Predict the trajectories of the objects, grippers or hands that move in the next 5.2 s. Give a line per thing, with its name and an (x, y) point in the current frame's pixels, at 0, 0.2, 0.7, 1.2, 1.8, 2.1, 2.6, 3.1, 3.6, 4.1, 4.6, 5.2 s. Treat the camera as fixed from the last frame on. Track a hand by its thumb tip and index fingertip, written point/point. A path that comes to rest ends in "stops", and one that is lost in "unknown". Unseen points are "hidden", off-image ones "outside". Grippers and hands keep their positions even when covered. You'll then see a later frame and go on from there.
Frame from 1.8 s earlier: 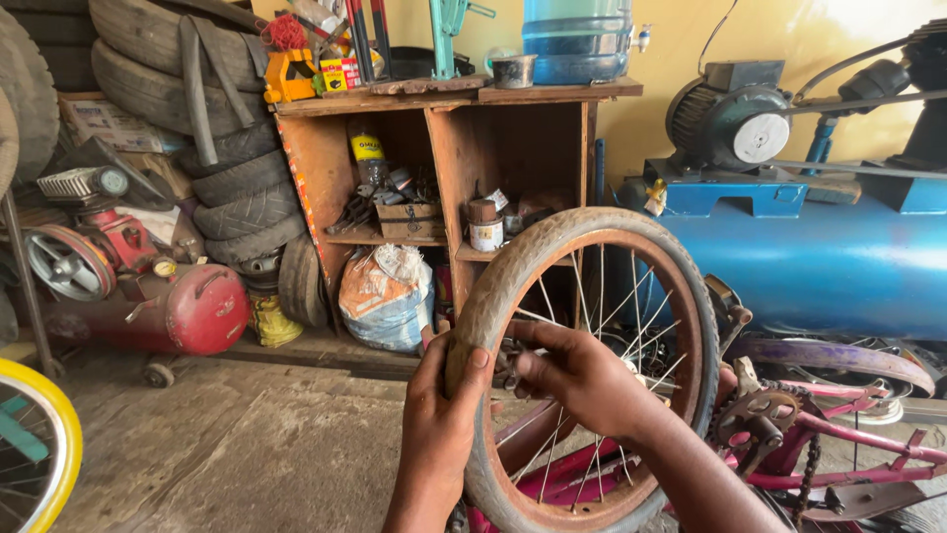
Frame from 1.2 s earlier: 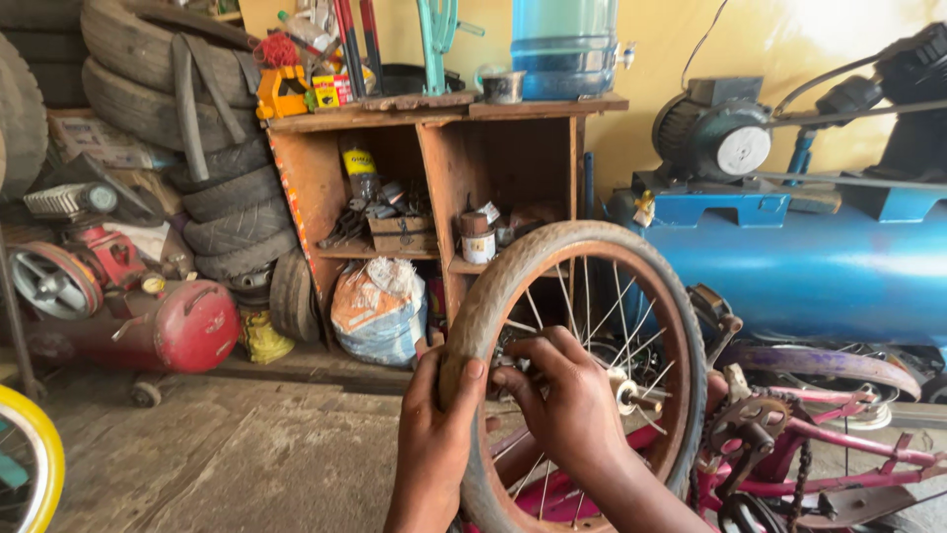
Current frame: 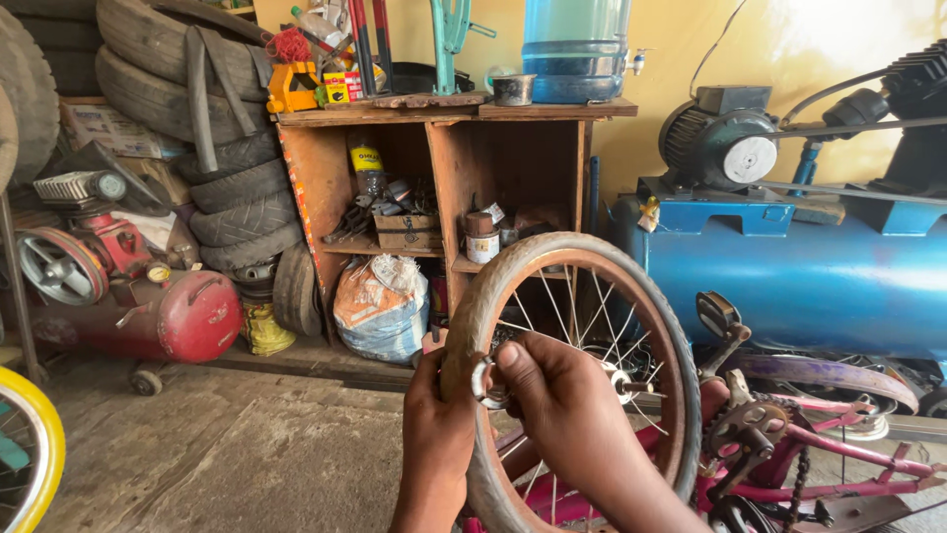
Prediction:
small bicycle wheel with rusty rim: (574, 394) (582, 389) (580, 392) (580, 393) (581, 395) (585, 395) (592, 396) (586, 404) stops
round metal spoke wrench: (490, 382) (528, 359) (513, 353) (555, 321) (532, 345) (538, 340) (546, 352) (555, 369) (539, 361) (527, 363) (535, 359) (537, 363)
left hand: (479, 355)/(471, 347) (496, 368)/(470, 324) (513, 382)/(501, 351) (505, 387)/(463, 328) (511, 392)/(476, 327) (512, 392)/(477, 326) (521, 396)/(487, 323) (525, 383)/(502, 343) (504, 356)/(492, 348) (510, 359)/(498, 349) (521, 359)/(507, 344) (521, 366)/(512, 361)
right hand: (506, 350)/(505, 389) (534, 344)/(520, 354) (526, 369)/(517, 368) (553, 344)/(560, 335) (540, 347)/(538, 323) (535, 358)/(544, 318) (536, 356)/(547, 331) (537, 369)/(547, 350) (536, 358)/(553, 354) (536, 351)/(528, 338) (525, 375)/(529, 334) (538, 372)/(544, 347)

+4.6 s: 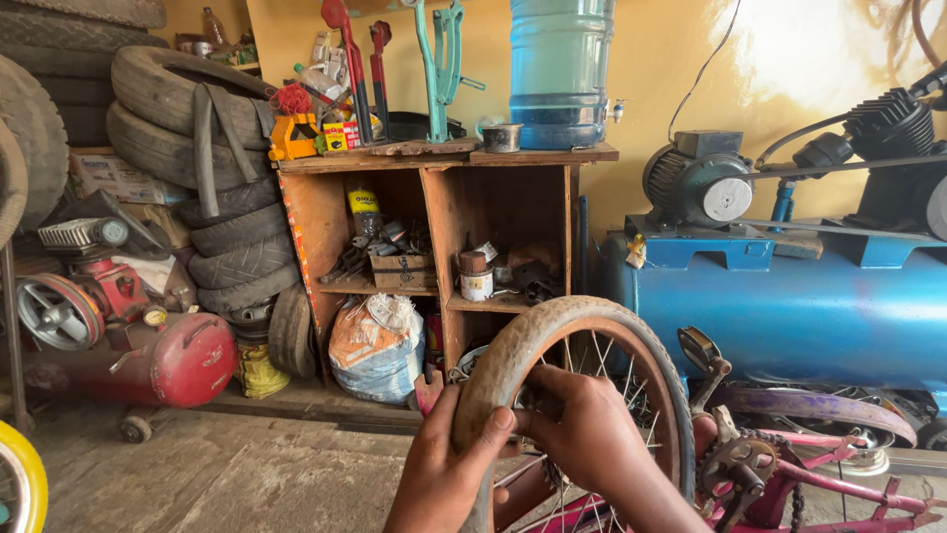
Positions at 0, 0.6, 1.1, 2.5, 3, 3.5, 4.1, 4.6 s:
small bicycle wheel with rusty rim: (574, 452) (573, 453) (574, 453) (572, 453) (578, 443) (609, 416) (603, 412) (580, 394)
round metal spoke wrench: (525, 403) (527, 406) (523, 410) (544, 373) (561, 374) (525, 396) (518, 393) (511, 388)
left hand: (510, 404)/(498, 388) (511, 410)/(504, 404) (506, 396)/(498, 397) (508, 400)/(498, 390) (523, 439)/(506, 402) (518, 410)/(491, 384) (494, 409)/(479, 392) (496, 403)/(473, 381)
right hand: (515, 418)/(519, 377) (527, 416)/(533, 391) (532, 417)/(534, 399) (560, 372)/(549, 368) (538, 377)/(541, 355) (533, 408)/(519, 375) (506, 410)/(517, 376) (520, 400)/(526, 392)

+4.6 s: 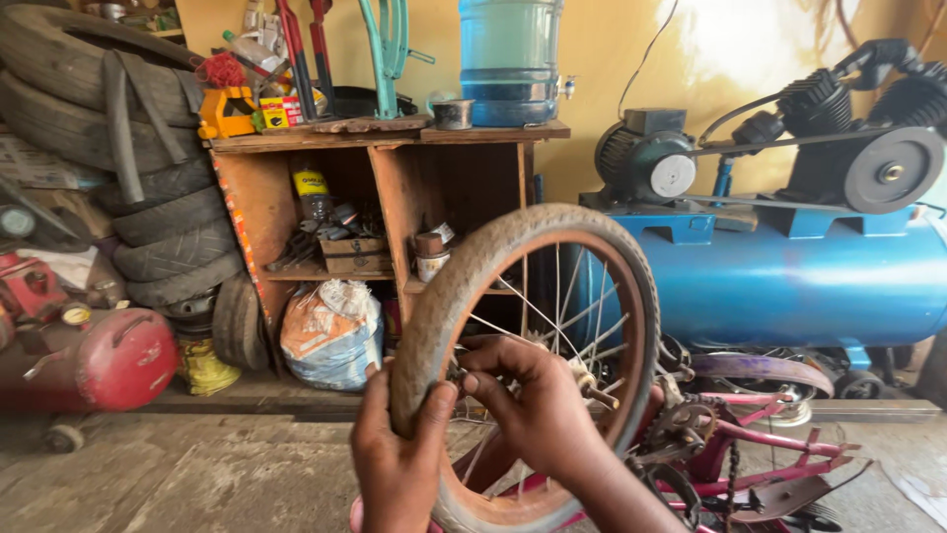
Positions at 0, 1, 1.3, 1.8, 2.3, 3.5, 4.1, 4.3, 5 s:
small bicycle wheel with rusty rim: (530, 373) (530, 391) (532, 385) (532, 386) (525, 391) stops
left hand: (445, 388)/(422, 367) (424, 386)/(425, 375) (433, 383)/(412, 367) (425, 377)/(412, 357) (413, 379)/(404, 361) stops
right hand: (470, 383)/(476, 375) (459, 397)/(476, 377) (449, 398)/(454, 352) (461, 389)/(473, 358) (446, 396)/(466, 378) (447, 395)/(459, 359) (451, 391)/(450, 386) (447, 397)/(463, 367) (449, 394)/(470, 364)

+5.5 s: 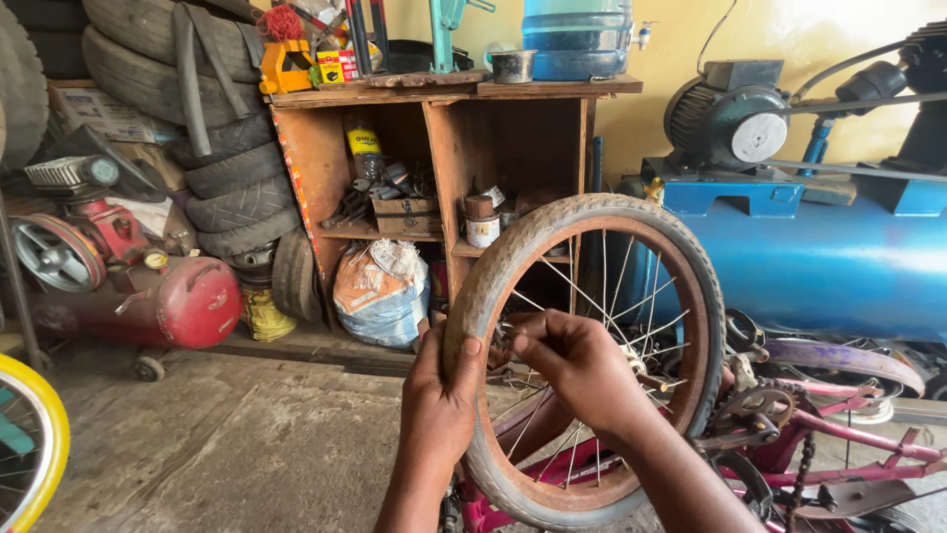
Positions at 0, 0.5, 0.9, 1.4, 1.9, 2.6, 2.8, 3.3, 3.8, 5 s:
right hand: (512, 349)/(509, 342) (501, 365)/(510, 320) (503, 360)/(524, 335) (503, 359)/(506, 323) (498, 356)/(508, 318) (491, 357)/(509, 321) (505, 351)/(506, 329) (501, 357)/(513, 326) (512, 340)/(511, 349) (494, 363)/(504, 330)

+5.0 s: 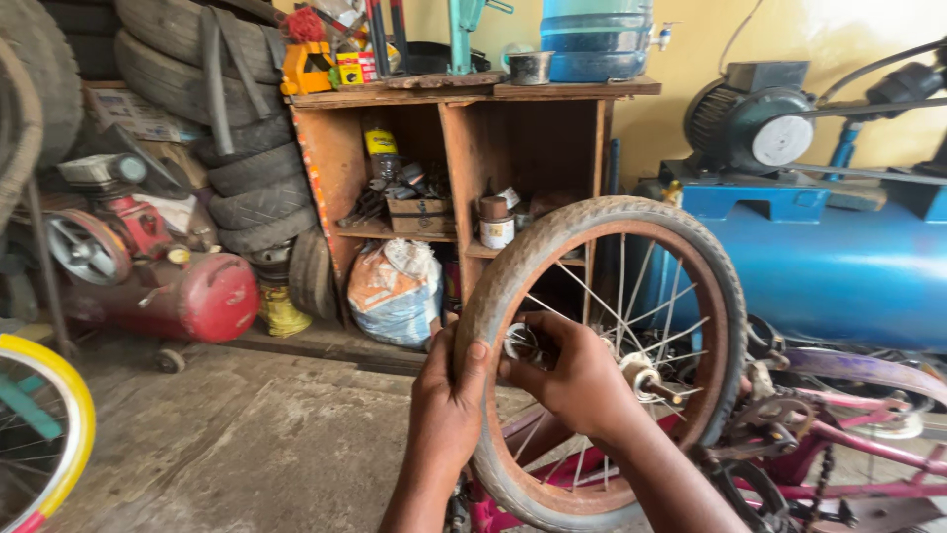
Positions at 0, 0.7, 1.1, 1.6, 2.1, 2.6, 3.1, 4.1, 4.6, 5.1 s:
small bicycle wheel with rusty rim: (601, 366) (602, 363) (602, 363) (601, 367) (594, 378) stops
round metal spoke wrench: (519, 342) (523, 345) (522, 340) (523, 340) (522, 374) (523, 376) (557, 310) (516, 338) (526, 334) (517, 338)
left hand: (482, 339)/(476, 324) (484, 339)/(477, 320) (486, 337)/(480, 319) (495, 339)/(481, 319) (502, 333)/(476, 302) (514, 339)/(484, 304) (493, 341)/(470, 310) (483, 340)/(458, 309) (483, 341)/(462, 315) (483, 342)/(464, 315)
right hand: (508, 365)/(519, 331) (519, 353)/(531, 327) (517, 355)/(528, 322) (523, 359)/(532, 359) (515, 400)/(529, 373) (530, 400)/(529, 378) (574, 343)/(575, 334) (522, 343)/(522, 309) (509, 350)/(516, 310) (524, 341)/(521, 318)

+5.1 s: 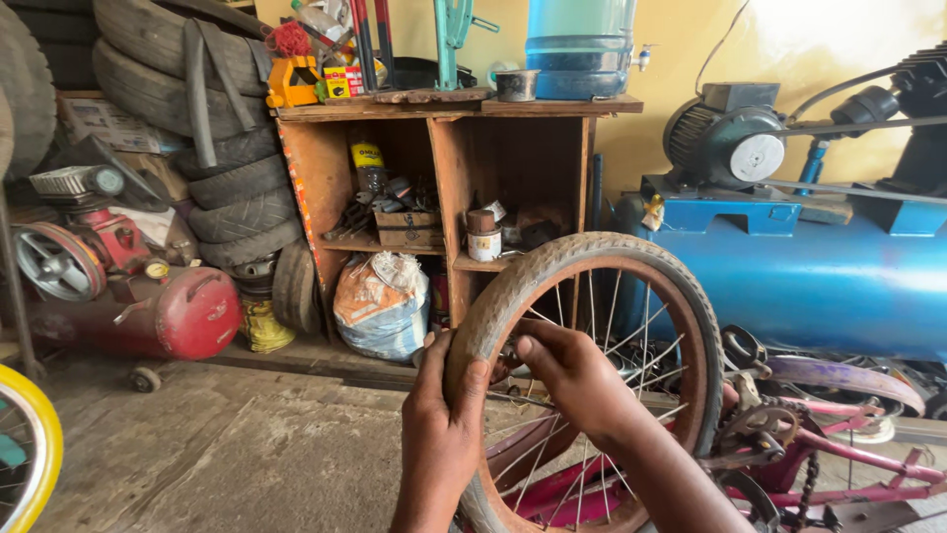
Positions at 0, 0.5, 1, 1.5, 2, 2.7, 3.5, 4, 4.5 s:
small bicycle wheel with rusty rim: (584, 394) (584, 395) (583, 399) (585, 407) (585, 410) (593, 403) (589, 410) stops
round metal spoke wrench: (511, 352) (517, 349) (523, 352) (521, 370) (521, 372) (529, 366) (527, 369) (528, 367) (532, 375)
left hand: (478, 357)/(458, 331) (480, 359)/(454, 332) (509, 370)/(471, 342) (507, 391)/(473, 352) (505, 391)/(470, 352) (512, 394)/(504, 353) (514, 398)/(502, 363) (517, 397)/(506, 362) (523, 366)/(505, 367)
right hand: (517, 356)/(513, 333) (511, 358)/(524, 343) (531, 350)/(536, 351) (522, 392)/(516, 345) (521, 382)/(514, 352) (563, 381)/(532, 336) (529, 363)/(525, 362) (530, 370)/(522, 361) (531, 392)/(536, 369)

